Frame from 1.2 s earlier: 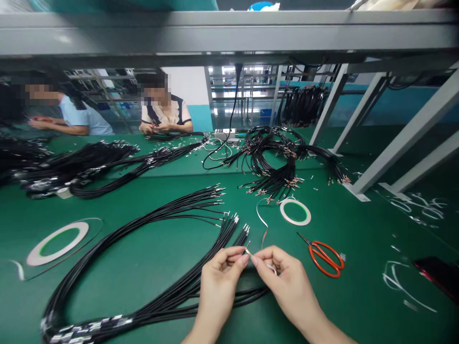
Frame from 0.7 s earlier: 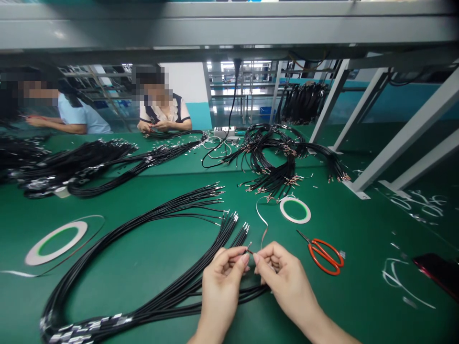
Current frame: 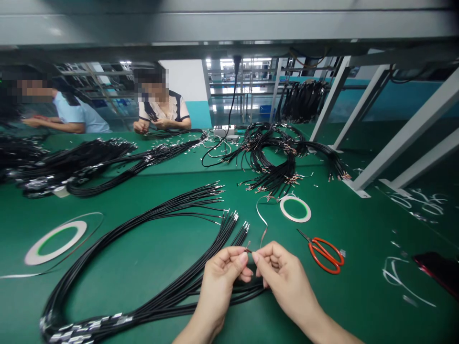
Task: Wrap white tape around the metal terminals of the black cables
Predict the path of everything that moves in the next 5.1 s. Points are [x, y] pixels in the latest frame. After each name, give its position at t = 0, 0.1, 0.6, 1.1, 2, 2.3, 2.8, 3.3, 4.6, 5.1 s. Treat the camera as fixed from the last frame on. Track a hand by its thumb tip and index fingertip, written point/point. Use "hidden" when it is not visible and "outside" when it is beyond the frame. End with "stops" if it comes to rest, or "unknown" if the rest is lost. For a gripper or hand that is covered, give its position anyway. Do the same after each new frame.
black cable with metal terminal: [246, 250] [246, 250] [247, 252] [247, 254] [244, 256] [251, 253] [251, 254] [250, 256] [249, 260] [250, 256]
left hand: [250, 254]/[248, 252] [251, 254]/[248, 254] [250, 253]/[251, 259] [249, 253]/[253, 264] [248, 255]/[249, 271] [254, 258]/[254, 255] [250, 264]/[257, 256] [251, 262]/[251, 262] [250, 259]/[251, 262] [251, 259]/[248, 251]
right hand: [255, 254]/[257, 266] [256, 255]/[257, 265] [256, 254]/[256, 265] [254, 254]/[257, 267] [253, 248]/[250, 255] [265, 236]/[262, 242] [258, 246]/[255, 255] [256, 255]/[253, 257] [252, 262]/[250, 268] [258, 252]/[256, 261]

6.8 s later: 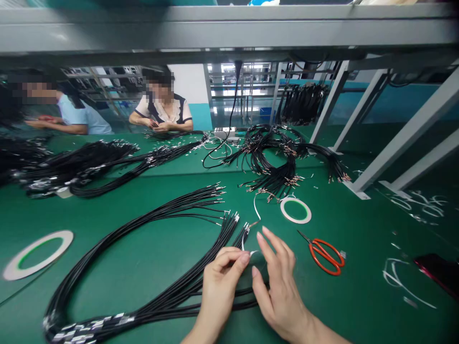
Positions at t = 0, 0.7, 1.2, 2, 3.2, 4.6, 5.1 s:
white tape roll with green core: [296, 210] [296, 210] [296, 210] [296, 210] [336, 214] stops
black cable with metal terminal: [248, 254] [253, 261] [253, 272] [258, 277] [259, 266] [251, 260] [255, 265]
white tape backing strip: [245, 245] [250, 253] [256, 259] [381, 230] stops
left hand: [249, 257]/[252, 259] [252, 259]/[251, 246] [256, 264]/[250, 247] [261, 278]/[255, 245] [259, 267]/[251, 242] [249, 260]/[254, 261] [253, 266]/[257, 263]
right hand: [260, 271]/[259, 241] [264, 257]/[250, 245] [266, 248]/[257, 254] [265, 252]/[245, 229] [259, 263]/[251, 256] [258, 266]/[251, 258] [259, 268]/[253, 252]

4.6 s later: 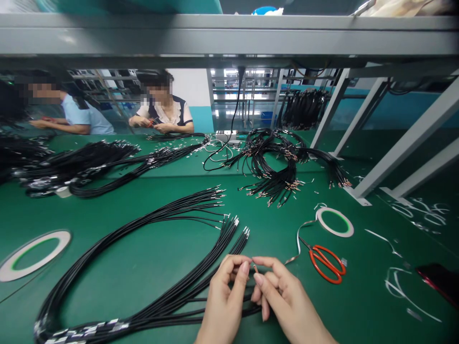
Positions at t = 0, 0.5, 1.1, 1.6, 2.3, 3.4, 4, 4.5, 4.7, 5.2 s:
orange-handled scissors: [325, 262] [325, 262] [325, 262] [325, 262] [325, 262] [323, 262] [314, 315] [299, 309] [300, 308] [301, 305]
black cable with metal terminal: [251, 267] [254, 271] [255, 274] [253, 270] [255, 273] [253, 268] [261, 273] [263, 278] stops
left hand: [248, 266]/[253, 267] [253, 273]/[257, 269] [254, 271]/[253, 274] [249, 274]/[245, 269] [248, 282]/[251, 256] [258, 270]/[258, 271] [268, 277]/[265, 276] [269, 283]/[268, 282] stops
right hand: [258, 273]/[251, 264] [258, 275]/[253, 257] [262, 279]/[254, 253] [264, 274]/[259, 253] [267, 278]/[263, 262] [327, 264]/[323, 257] [295, 341]/[294, 299] [278, 310]/[292, 301] [277, 309]/[291, 300] [279, 302]/[290, 301]

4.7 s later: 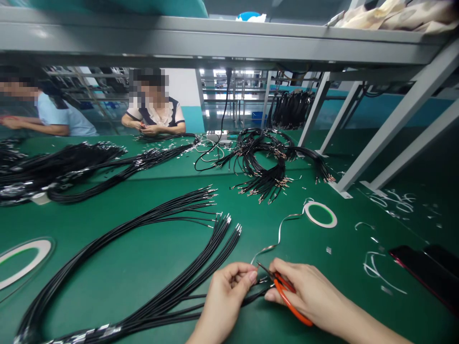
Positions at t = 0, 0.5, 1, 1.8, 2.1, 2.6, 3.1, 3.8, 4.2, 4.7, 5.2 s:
orange-handled scissors: [288, 293] [288, 291] [325, 256] [333, 260] stops
left hand: [260, 273]/[259, 273] [259, 273]/[259, 273] [256, 269]/[256, 270] [253, 268]/[253, 268] [253, 267]/[251, 265] [245, 270]/[250, 266] [244, 271]/[250, 273] [246, 272]/[248, 270] [245, 273]/[249, 275] [245, 272]/[249, 273] [244, 268]/[246, 268]
right hand: [268, 297]/[281, 289] [270, 292]/[279, 290] [333, 253]/[322, 243] [252, 269]/[247, 253] [251, 269]/[246, 263] [255, 267]/[249, 270] [256, 270]/[248, 270] [256, 267]/[248, 270] [255, 270]/[248, 266] [255, 271]/[251, 253] [255, 272]/[248, 256]

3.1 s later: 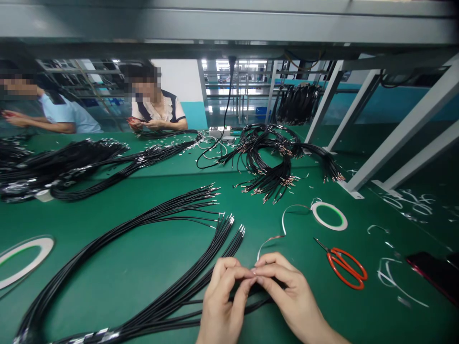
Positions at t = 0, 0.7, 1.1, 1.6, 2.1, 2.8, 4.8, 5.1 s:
black cable with metal terminal: [255, 276] [255, 274] [255, 275] [255, 277] [253, 274] [253, 274] hidden [261, 284]
left hand: [247, 279]/[254, 281] [249, 279]/[252, 277] [249, 280]/[253, 284] [249, 279]/[253, 280] [247, 275]/[250, 275] [247, 276]/[253, 281] [233, 339]/[235, 308] [236, 254]/[238, 251]
right hand: [261, 277]/[252, 278] [260, 274]/[252, 277] [259, 277]/[252, 272] [259, 278]/[255, 258] [259, 279]/[252, 262] [258, 281]/[247, 263] [271, 265]/[264, 262] [272, 255]/[265, 256]

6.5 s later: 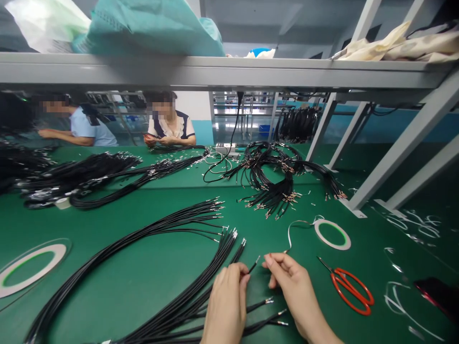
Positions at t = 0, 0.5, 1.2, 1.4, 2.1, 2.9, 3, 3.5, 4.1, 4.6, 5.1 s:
black cable with metal terminal: [253, 267] [258, 274] [256, 274] [256, 272] [255, 269] [257, 270] [257, 270] [260, 272] stops
left hand: [245, 275]/[249, 276] [253, 280]/[257, 291] [255, 277]/[256, 294] [255, 278]/[256, 288] [253, 278]/[254, 275] [252, 282]/[258, 270] [251, 281]/[253, 271] [252, 285]/[253, 274] [253, 289]/[263, 276] [256, 282]/[263, 270] [255, 283]/[258, 271]
right hand: [268, 257]/[265, 261] [261, 265]/[264, 258] [256, 270]/[258, 258] [264, 261]/[264, 253] [278, 259]/[269, 258] [266, 274]/[258, 277] [266, 274]/[258, 276] [265, 276]/[258, 280] [266, 276]/[258, 281] [265, 279]/[256, 276] [263, 283]/[259, 292]

